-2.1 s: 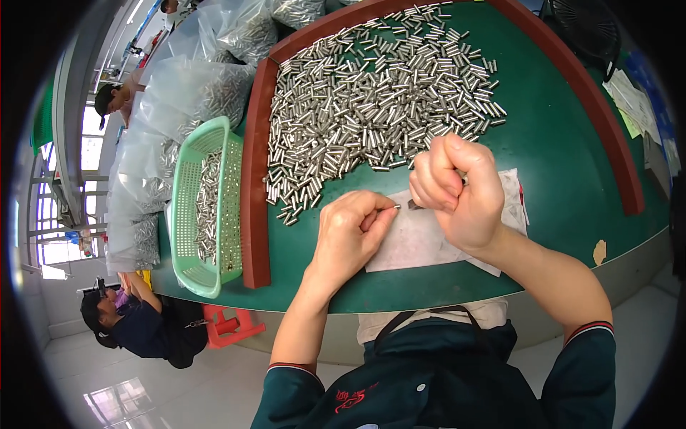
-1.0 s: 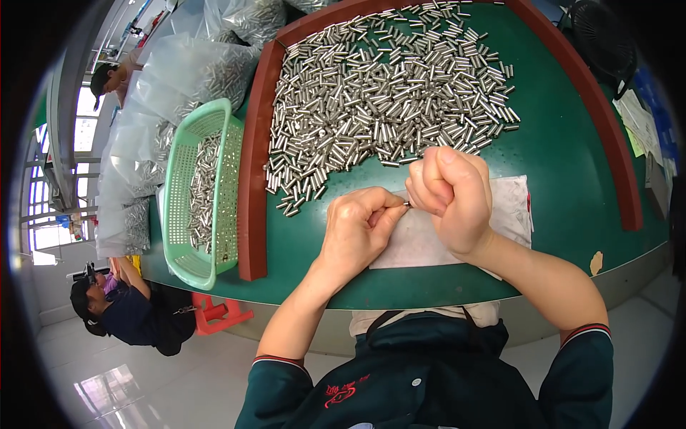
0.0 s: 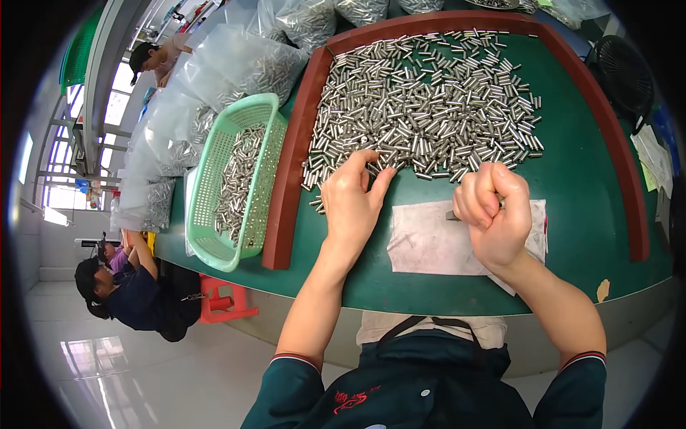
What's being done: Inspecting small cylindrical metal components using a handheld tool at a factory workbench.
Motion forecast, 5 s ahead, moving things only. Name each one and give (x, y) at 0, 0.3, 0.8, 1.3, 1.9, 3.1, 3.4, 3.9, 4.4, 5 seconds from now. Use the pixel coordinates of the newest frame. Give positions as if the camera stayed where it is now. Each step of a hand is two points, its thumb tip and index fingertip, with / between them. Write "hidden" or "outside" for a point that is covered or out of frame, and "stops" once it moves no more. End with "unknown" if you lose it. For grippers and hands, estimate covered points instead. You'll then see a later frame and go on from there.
flat dark metal hand tool: (452, 216) (457, 214) (456, 214) (459, 217) hidden (521, 187) (535, 181) hidden hidden hidden
left hand: (383, 175)/(369, 165) (387, 189)/(378, 180) (392, 185)/(388, 175) (404, 177)/(398, 174) (397, 172)/(396, 169) outside (459, 10)/(449, 6) (209, 158)/(199, 130) (377, 204)/(375, 199) (407, 218)/(402, 214)
right hand: (494, 166)/(494, 212) (495, 163)/(494, 210) (492, 163)/(493, 209) (492, 163)/(492, 210) (580, 156)/(565, 209) (481, 265)/(508, 256) (490, 258)/(517, 252) (523, 229)/(546, 233) (518, 185)/(516, 203) (519, 167)/(515, 213)

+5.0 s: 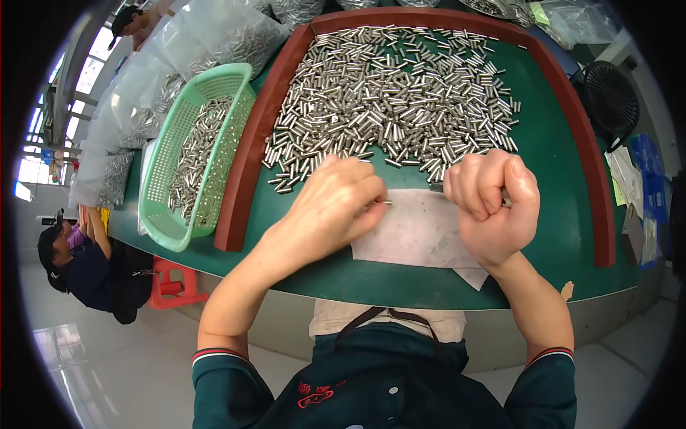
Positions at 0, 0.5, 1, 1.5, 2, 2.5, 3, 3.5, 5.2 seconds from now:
small steel pin: (387, 203) (409, 212) (409, 211) (409, 213) (405, 207) (369, 165) hidden hidden hidden
small steel pin: hidden hidden hidden hidden hidden hidden (395, 167) (408, 214) (379, 175)
left hand: (373, 205)/(368, 200) (394, 215)/(390, 213) (394, 215)/(390, 213) (395, 218)/(387, 218) (389, 208)/(387, 204) (361, 159)/(373, 159) (385, 173)/(385, 165) (399, 212)/(394, 205) (377, 179)/(383, 178)
right hand: (502, 161)/(492, 207) (479, 159)/(474, 209) unknown

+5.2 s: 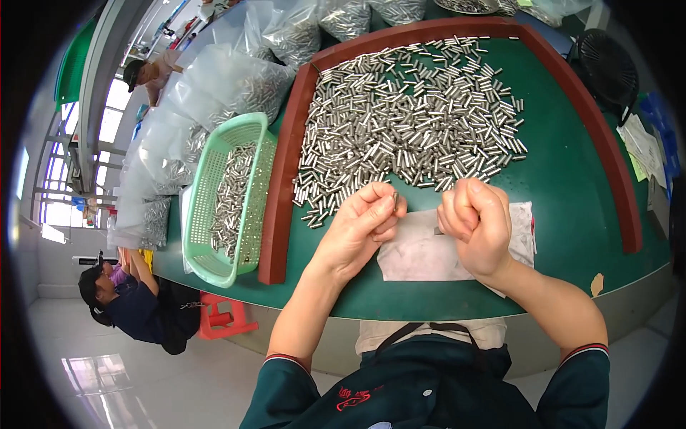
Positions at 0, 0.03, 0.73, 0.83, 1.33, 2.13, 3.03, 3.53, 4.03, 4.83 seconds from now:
small steel pin: hidden hidden (371, 198) (382, 204) (432, 231) (428, 233) (428, 233) (387, 195) hidden hidden
left hand: (392, 204)/(399, 202) (382, 197)/(394, 195) (361, 184)/(367, 197) (376, 207)/(371, 204) (410, 242)/(421, 234) (414, 238)/(411, 234) (414, 238)/(411, 236) (378, 193)/(391, 183) (388, 201)/(388, 193) (405, 257)/(403, 241)

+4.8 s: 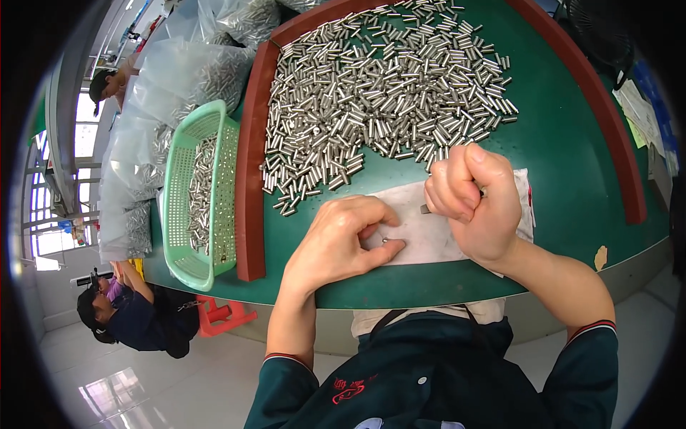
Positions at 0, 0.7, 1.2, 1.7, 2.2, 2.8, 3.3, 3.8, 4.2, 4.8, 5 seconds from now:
small steel pin: (386, 240) (410, 213) (409, 213) (408, 212) (365, 183) hidden hidden hidden hidden hidden hidden
small steel pin: hidden hidden hidden hidden hidden (345, 175) (374, 194) (403, 214) (408, 215) (406, 212) (369, 186)
left hand: (390, 238)/(385, 222) (398, 219)/(393, 215) (400, 218)/(392, 216) (400, 219)/(391, 219) (358, 180)/(359, 178) (333, 170)/(327, 182) (366, 191)/(349, 186) (396, 221)/(386, 217) (398, 221)/(387, 220) (397, 219)/(385, 220) (358, 188)/(358, 187)

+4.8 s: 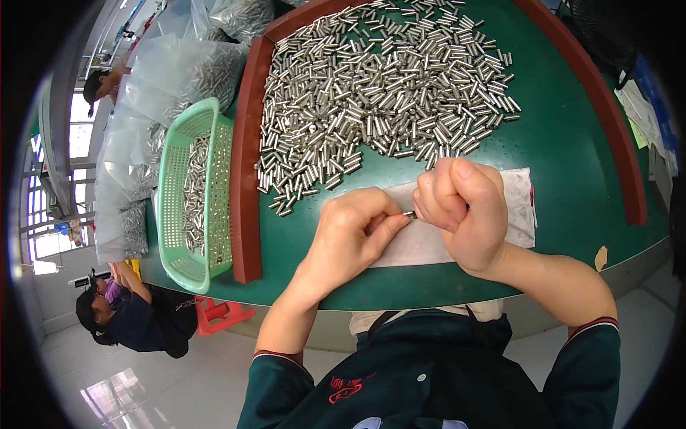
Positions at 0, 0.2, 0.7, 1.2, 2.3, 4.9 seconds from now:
small steel pin: (407, 213) (370, 188) hidden hidden hidden hidden
small steel pin: hidden hidden (341, 168) (342, 191) (408, 217) hidden
left hand: (398, 220)/(385, 221) (359, 190)/(358, 189) (336, 169)/(336, 178) (333, 201)/(325, 195) (399, 223)/(385, 223) (393, 224)/(391, 222)

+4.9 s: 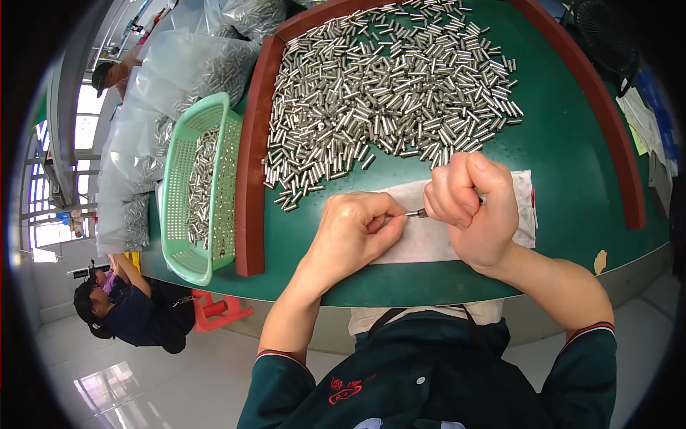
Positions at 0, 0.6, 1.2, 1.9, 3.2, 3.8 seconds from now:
small steel pin: (412, 214) (411, 214) (414, 213) (366, 179) hidden hidden
left hand: (394, 221)/(393, 218) (394, 222)/(390, 220) (397, 220)/(393, 219) (357, 177)/(369, 171) (362, 165)/(356, 172) (395, 222)/(391, 220)

